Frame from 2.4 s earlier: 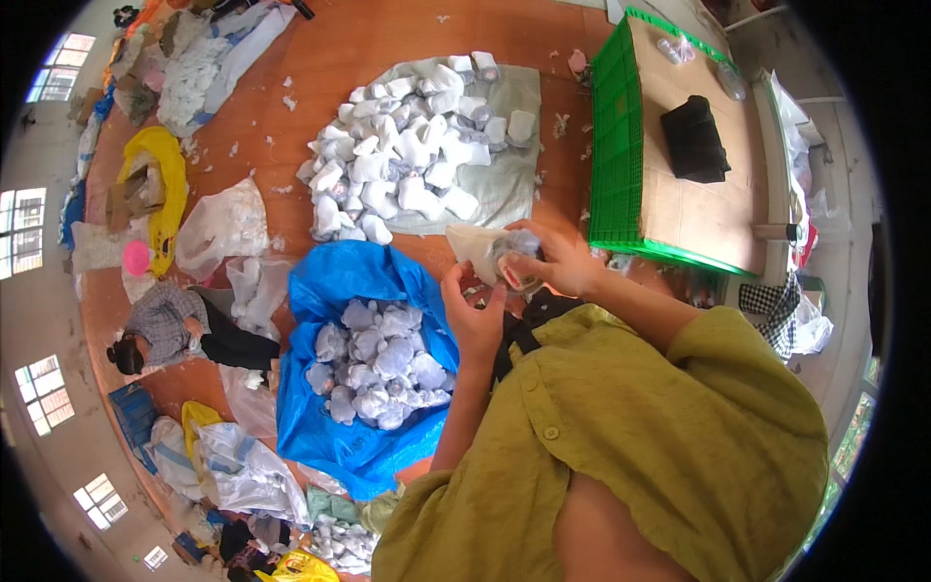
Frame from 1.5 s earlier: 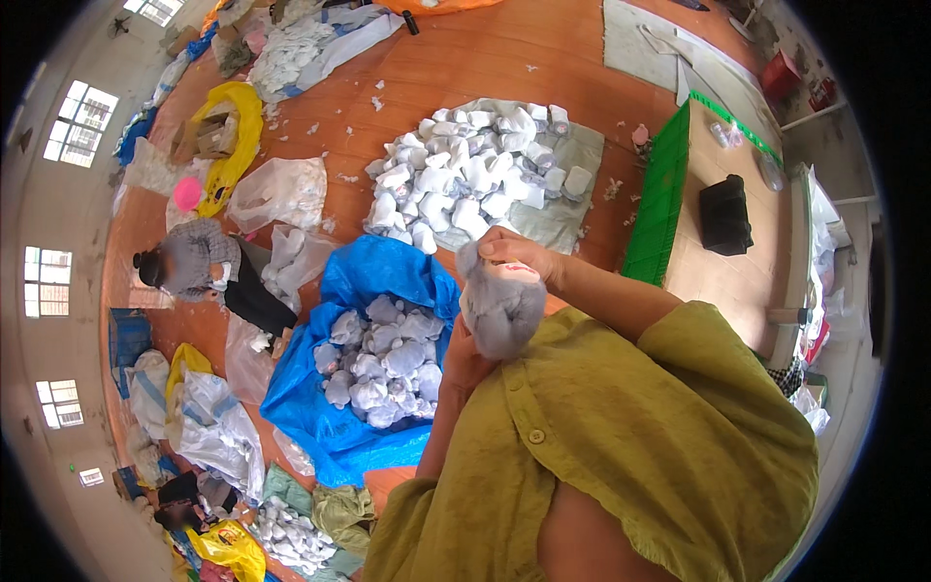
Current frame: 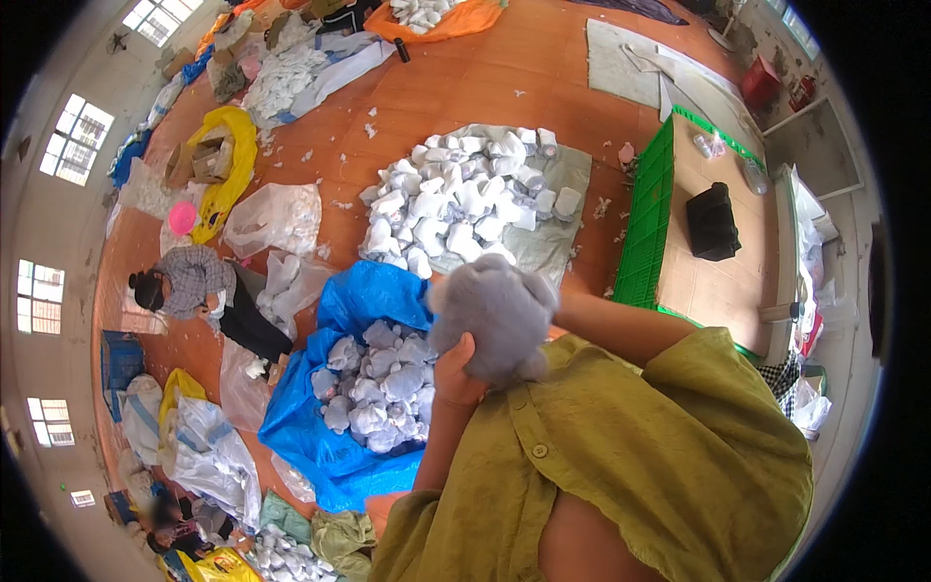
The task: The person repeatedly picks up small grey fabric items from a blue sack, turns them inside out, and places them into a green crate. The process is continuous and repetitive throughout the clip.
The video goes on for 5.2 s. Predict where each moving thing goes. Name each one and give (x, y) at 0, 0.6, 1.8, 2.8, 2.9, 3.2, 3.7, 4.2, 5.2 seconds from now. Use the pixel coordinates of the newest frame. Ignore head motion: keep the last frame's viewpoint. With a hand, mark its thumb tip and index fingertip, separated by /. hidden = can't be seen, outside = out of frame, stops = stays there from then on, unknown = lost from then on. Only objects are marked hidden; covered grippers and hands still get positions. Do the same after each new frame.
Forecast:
grey plush doll cover: (492, 320) (478, 315) (486, 281) (488, 295) (486, 298) (476, 297) (469, 301) (470, 324) (480, 322)
left hand: (469, 334)/(480, 296) (457, 331)/(462, 311) (465, 308)/(469, 283) (463, 308)/(468, 288) (461, 311)/(464, 289) (467, 326)/(461, 304) (481, 352)/(452, 326) (458, 350)/(461, 357) (475, 349)/(461, 339)
right hand: (479, 291)/(466, 294) (494, 244)/(498, 257) (497, 274)/(488, 249) (510, 265)/(507, 259) (508, 269)/(505, 263) (490, 274)/(491, 267) (485, 253)/(481, 259) (494, 281)/(485, 274) (494, 278)/(489, 283)

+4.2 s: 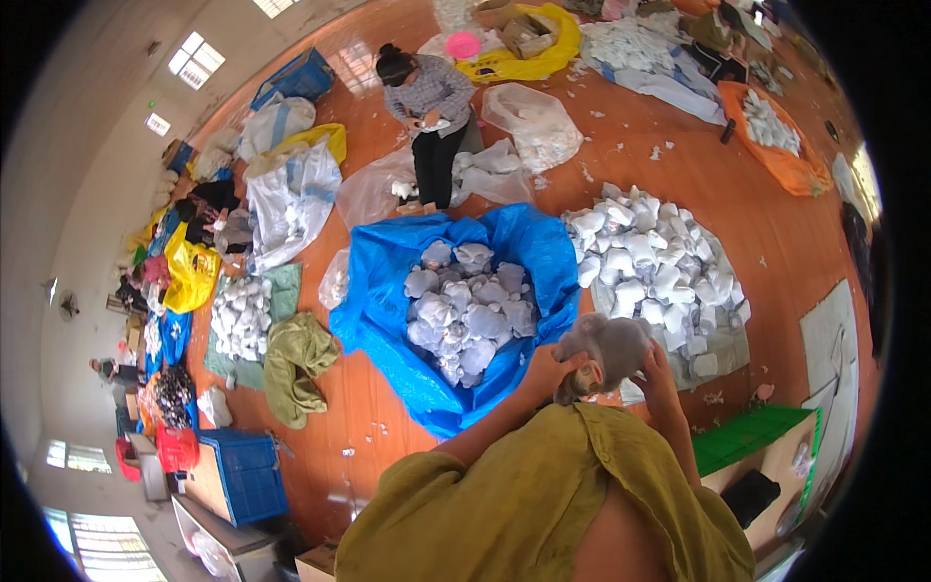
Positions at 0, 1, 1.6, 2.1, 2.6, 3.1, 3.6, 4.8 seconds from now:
left hand: (584, 357)/(575, 363) (597, 371)/(592, 354) (514, 424)/(509, 426) (494, 422)/(491, 427) (496, 418)/(495, 424) (484, 422)/(484, 424) (479, 425)/(479, 427) (567, 307)/(563, 312)
right hand: (649, 351)/(644, 340) (652, 350)/(642, 347) (650, 376)/(643, 383) (642, 379)/(635, 387) (631, 379)/(624, 388) (618, 376)/(611, 385) (614, 382)/(608, 388) (585, 427)/(602, 434)

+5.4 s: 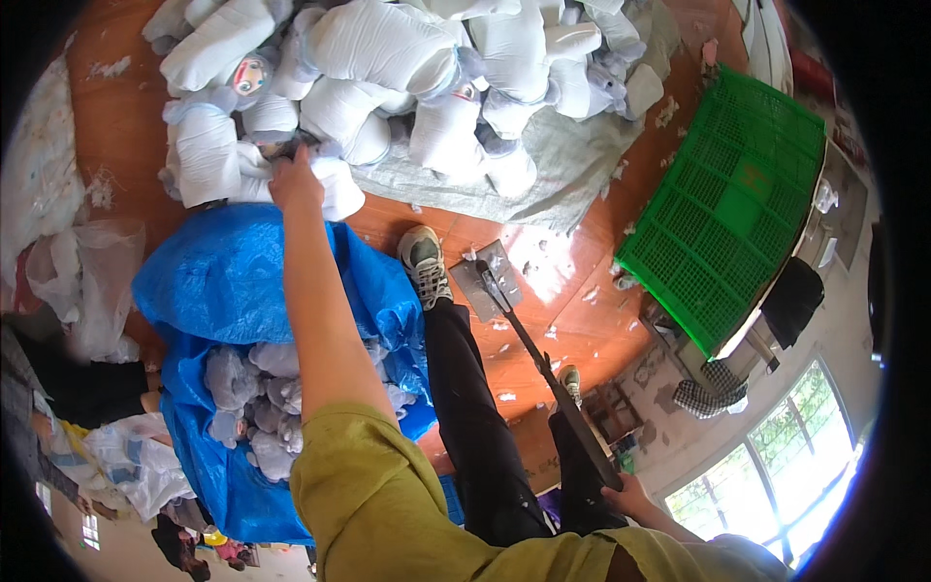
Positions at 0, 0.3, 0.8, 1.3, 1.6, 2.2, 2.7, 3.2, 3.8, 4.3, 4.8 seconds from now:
grey plush doll cover: (330, 182) (415, 255) (649, 449) (734, 511) (728, 560) outside (706, 572) outside outside outside outside
left hand: (309, 179)/(300, 155) (402, 271)/(387, 252) (634, 480)/(649, 472) (721, 530)/(719, 516) (703, 572)/(716, 562) outside (681, 577)/(688, 574) outside outside outside outside
right hand: (603, 491)/(607, 489) (596, 484)/(603, 483) (642, 437)/(623, 428) (735, 515)/(727, 489) (725, 570)/(727, 547) outside outside/(722, 567) outside outside outside outside

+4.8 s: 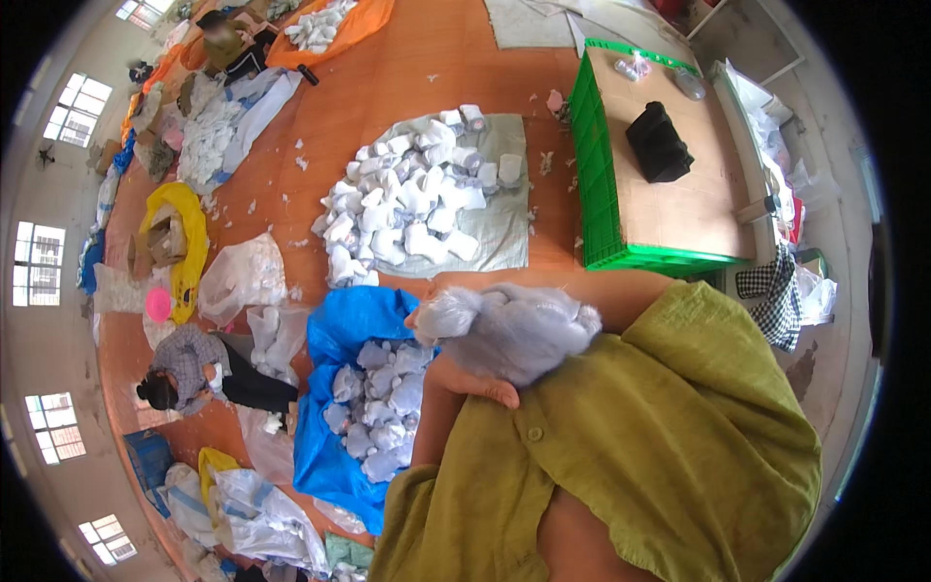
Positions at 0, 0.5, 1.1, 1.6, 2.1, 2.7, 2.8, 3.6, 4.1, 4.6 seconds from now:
grey plush doll cover: (506, 332) (486, 323) (440, 299) (460, 301) (463, 290) (458, 289) (461, 292) (472, 302) (462, 287) (483, 276)
left hand: (499, 402)/(508, 312) (463, 335)/(469, 293) (426, 310)/(425, 295) (445, 302)/(445, 279) (428, 294)/(433, 283) (406, 305)/(436, 274) (410, 306)/(433, 277) (456, 327)/(469, 284) (486, 317)/(465, 290) (445, 299)/(455, 293)
right hand: (430, 333)/(430, 330) (428, 292)/(434, 289) (488, 282)/(484, 275) (482, 293)/(499, 310) (488, 265)/(491, 270) (498, 288)/(489, 257) (493, 305)/(483, 263) (492, 301)/(475, 281) (488, 282)/(491, 264) (500, 232)/(506, 248)

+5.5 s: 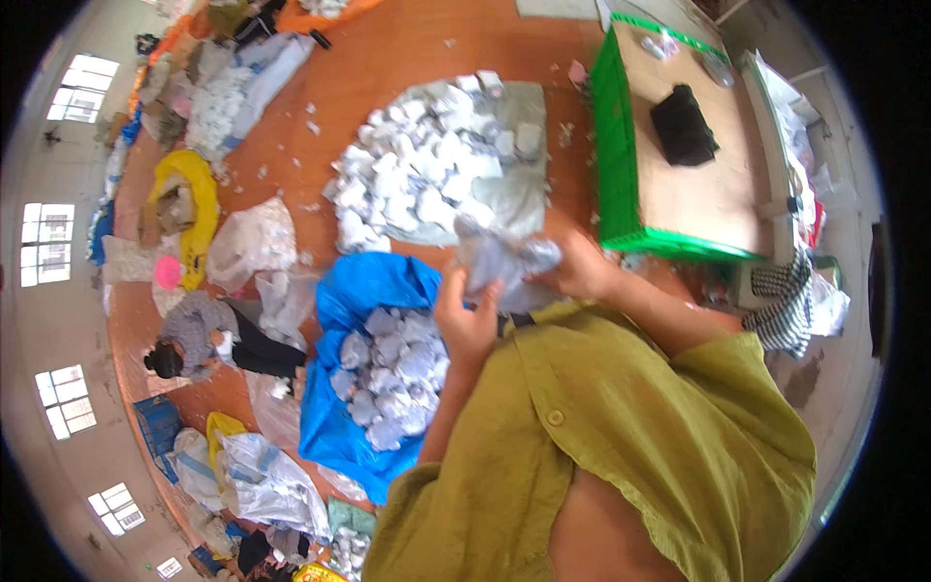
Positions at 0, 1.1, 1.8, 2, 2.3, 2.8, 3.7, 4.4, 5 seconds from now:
grey plush doll cover: (502, 262) (502, 253) (490, 241) (481, 267) (483, 283) (450, 285) hidden hidden hidden
left hand: (495, 283)/(475, 270) (479, 280)/(476, 276) (466, 291)/(455, 264) (432, 277)/(444, 272) (438, 281)/(436, 277) (395, 307)/(401, 305) (461, 403)/(467, 403) (409, 277)/(414, 280) (356, 246)/(359, 258)
right hand: (529, 278)/(524, 250) (548, 255)/(527, 232) (518, 237)/(515, 218) (506, 267)/(501, 248) (504, 238)/(504, 238) (483, 244)/(479, 245) (489, 309)/(502, 315) (523, 299)/(544, 284) (541, 343)/(550, 345)

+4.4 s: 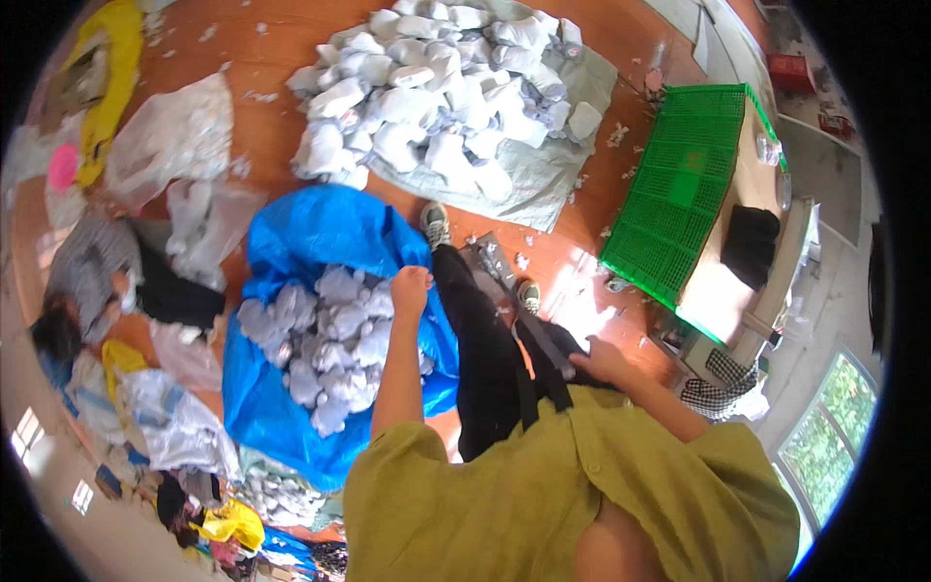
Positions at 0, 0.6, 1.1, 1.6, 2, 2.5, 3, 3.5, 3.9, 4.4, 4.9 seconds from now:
grey plush doll cover: (319, 150) (326, 151) (386, 178) (562, 347) (657, 438) (672, 450) (640, 485) (680, 482) (666, 519) (682, 517) (710, 538)
left hand: (420, 270)/(425, 275) (319, 166)/(318, 182) (403, 215)/(402, 216) (524, 370)/(527, 364) (588, 440)/(600, 391) (633, 435)/(620, 410) (594, 435)/(597, 421) (639, 463)/(654, 427) (631, 494)/(637, 446) (635, 526)/(652, 465) (657, 561)/(698, 500)
right hand: (569, 362)/(588, 344) (570, 409)/(576, 411) (567, 405)/(577, 403) (588, 336)/(587, 283) (643, 388)/(627, 350) (662, 413)/(651, 389) (628, 467)/(612, 448) (679, 439)/(666, 432) (693, 480)/(668, 482) (689, 490)/(677, 479) (681, 533)/(673, 524)

